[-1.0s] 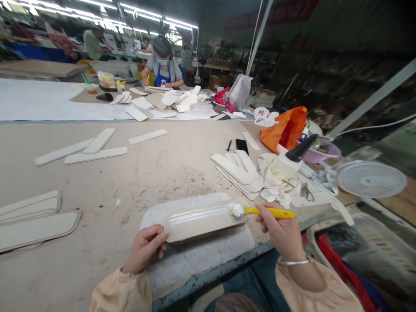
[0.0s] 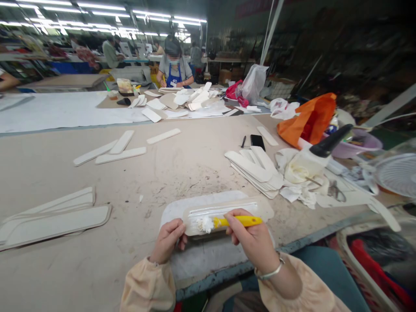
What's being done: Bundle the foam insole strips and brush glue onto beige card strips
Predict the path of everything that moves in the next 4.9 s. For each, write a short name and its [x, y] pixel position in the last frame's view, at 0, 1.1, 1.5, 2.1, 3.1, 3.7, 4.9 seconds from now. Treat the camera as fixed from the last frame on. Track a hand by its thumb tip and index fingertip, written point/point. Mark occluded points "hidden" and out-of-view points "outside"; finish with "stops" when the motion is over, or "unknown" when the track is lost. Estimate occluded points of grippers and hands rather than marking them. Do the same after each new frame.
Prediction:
yellow glue brush: [229, 223] [253, 224] [221, 224] [297, 221] [372, 168] [357, 168] [358, 171]
beige card strip: [226, 217] [226, 218] [226, 215] [214, 218] [193, 211] stops
left hand: [185, 225]/[182, 238] [185, 225]/[183, 238] [185, 225]/[184, 238] [184, 224]/[183, 237] [200, 186]/[191, 191] [279, 178]/[261, 170] [263, 174]/[270, 165]
right hand: [229, 216]/[228, 221] [254, 218]/[250, 220] [222, 219]/[220, 223] [296, 215]/[292, 218] [406, 171]/[378, 167] [377, 169]/[359, 170] [371, 172]/[355, 170]

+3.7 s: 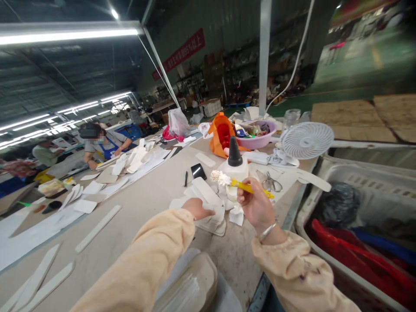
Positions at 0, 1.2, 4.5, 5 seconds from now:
yellow glue brush: [240, 185] [247, 183] [238, 192] [236, 199]
bundle of white foam strips: [203, 206] [205, 210] hidden [117, 284]
left hand: [214, 211]/[201, 209] [206, 211]/[212, 192] unknown
right hand: [250, 181]/[244, 184] [254, 179]/[246, 182] [238, 189]/[234, 189] [235, 197]/[230, 195]

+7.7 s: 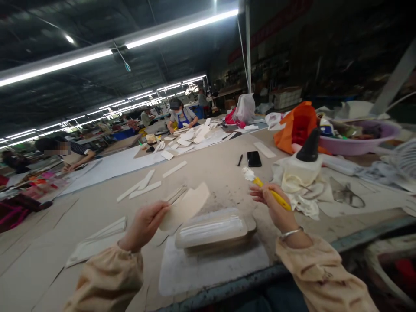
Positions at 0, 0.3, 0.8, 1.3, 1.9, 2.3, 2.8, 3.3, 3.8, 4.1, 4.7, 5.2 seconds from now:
yellow glue brush: [266, 189] [251, 199] [243, 206] [234, 210] [232, 211] [243, 200] [242, 201] [244, 208] [259, 206] stops
beige card strip: [212, 231] [212, 231] [212, 231] [212, 231] [205, 232] [208, 228] [199, 223] [202, 210] [211, 211] [209, 212] [206, 210] [204, 215]
white foam insole strip: [185, 207] [202, 225] [204, 229] [200, 229] [200, 229] [205, 225] [199, 219] [203, 208] [210, 210] [207, 211] [206, 208] [202, 214]
left hand: [167, 208]/[168, 212] [192, 216]/[194, 224] [184, 226]/[185, 213] [167, 229]/[172, 232] [179, 238]/[177, 239] [180, 237]/[177, 241] [169, 226]/[166, 224] [167, 194]/[168, 188] [188, 198]/[183, 191] [186, 198]/[181, 191] [182, 202]/[180, 195] [184, 203]/[180, 196]
right hand: [264, 190]/[261, 191] [242, 205]/[247, 201] [234, 215]/[241, 208] [227, 219]/[232, 213] [226, 221]/[229, 214] [235, 209]/[238, 204] [234, 214]/[239, 207] [234, 218]/[244, 212] [244, 211]/[255, 210] stops

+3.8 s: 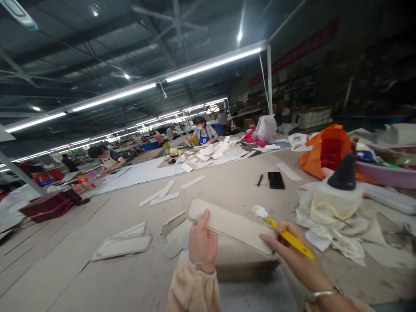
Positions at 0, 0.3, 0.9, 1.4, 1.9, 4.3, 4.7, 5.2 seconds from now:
yellow glue brush: [283, 232] [282, 233] [279, 230] [279, 231] [275, 233] [277, 231] [262, 237] [218, 244]
beige card strip: [232, 228] [230, 228] [226, 226] [226, 230] [221, 236] [112, 281] [113, 275] [113, 275]
white foam insole strip: [232, 226] [230, 226] [227, 224] [225, 229] [220, 234] [113, 279] [113, 273] [113, 273]
left hand: [208, 211]/[204, 204] [207, 211]/[203, 204] [203, 214]/[201, 207] [205, 216]/[201, 208] [203, 221]/[201, 212] [108, 274]/[97, 278] [202, 274]/[195, 241] [205, 266]/[197, 238]
right hand: [266, 235]/[279, 236] [265, 236]/[278, 235] [264, 232]/[275, 233] [264, 234]/[277, 234] [260, 235]/[273, 235] [272, 229]/[270, 226] [260, 232]/[256, 234] [215, 237]/[215, 245]

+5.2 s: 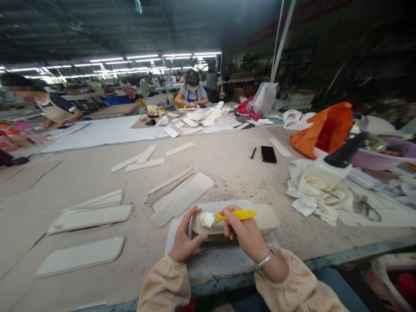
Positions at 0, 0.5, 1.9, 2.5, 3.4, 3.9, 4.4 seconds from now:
yellow glue brush: [228, 217] [248, 212] [257, 223] [302, 217] [291, 223] [348, 220] [345, 220]
left hand: [205, 236]/[195, 208] [206, 235]/[194, 206] [204, 233]/[194, 206] [203, 232]/[194, 207] [203, 232]/[195, 208] [188, 221]/[183, 205] [181, 210]/[181, 207]
right hand: [225, 210]/[221, 217] [244, 207]/[246, 221] [252, 217]/[252, 226] [295, 209]/[296, 222] [286, 214]/[283, 223] [345, 212]/[336, 213] [338, 211]/[328, 212]

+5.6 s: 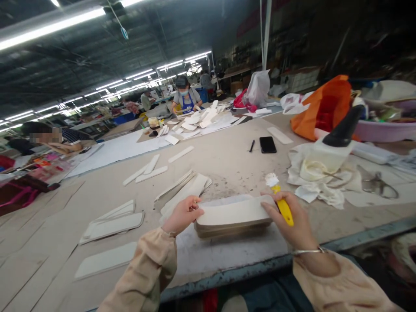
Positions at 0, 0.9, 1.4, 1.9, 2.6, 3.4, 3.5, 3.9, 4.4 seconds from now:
yellow glue brush: [280, 199] [272, 201] [273, 201] [235, 223] [281, 201] [295, 210] [299, 211] [297, 210] [299, 208]
beige card strip: [234, 218] [234, 218] [234, 218] [224, 217] [219, 208] [227, 205] [232, 205] [233, 206] [225, 208]
white foam insole strip: [234, 211] [232, 215] [233, 215] [230, 215] [225, 206] [232, 204] [236, 204] [235, 206] [232, 207]
left hand: [203, 211]/[202, 203] [199, 217]/[198, 210] [202, 218]/[199, 212] [205, 216]/[197, 213] [196, 202]/[193, 199] [206, 189]/[207, 181] [208, 189]/[207, 181] [206, 191]/[206, 182] [212, 205]/[207, 191]
right hand: [265, 205]/[275, 201] [262, 205]/[268, 202] [262, 206]/[265, 202] [228, 240]/[231, 232] [268, 212]/[274, 206] [278, 212]/[289, 213] [278, 211]/[291, 212] stops

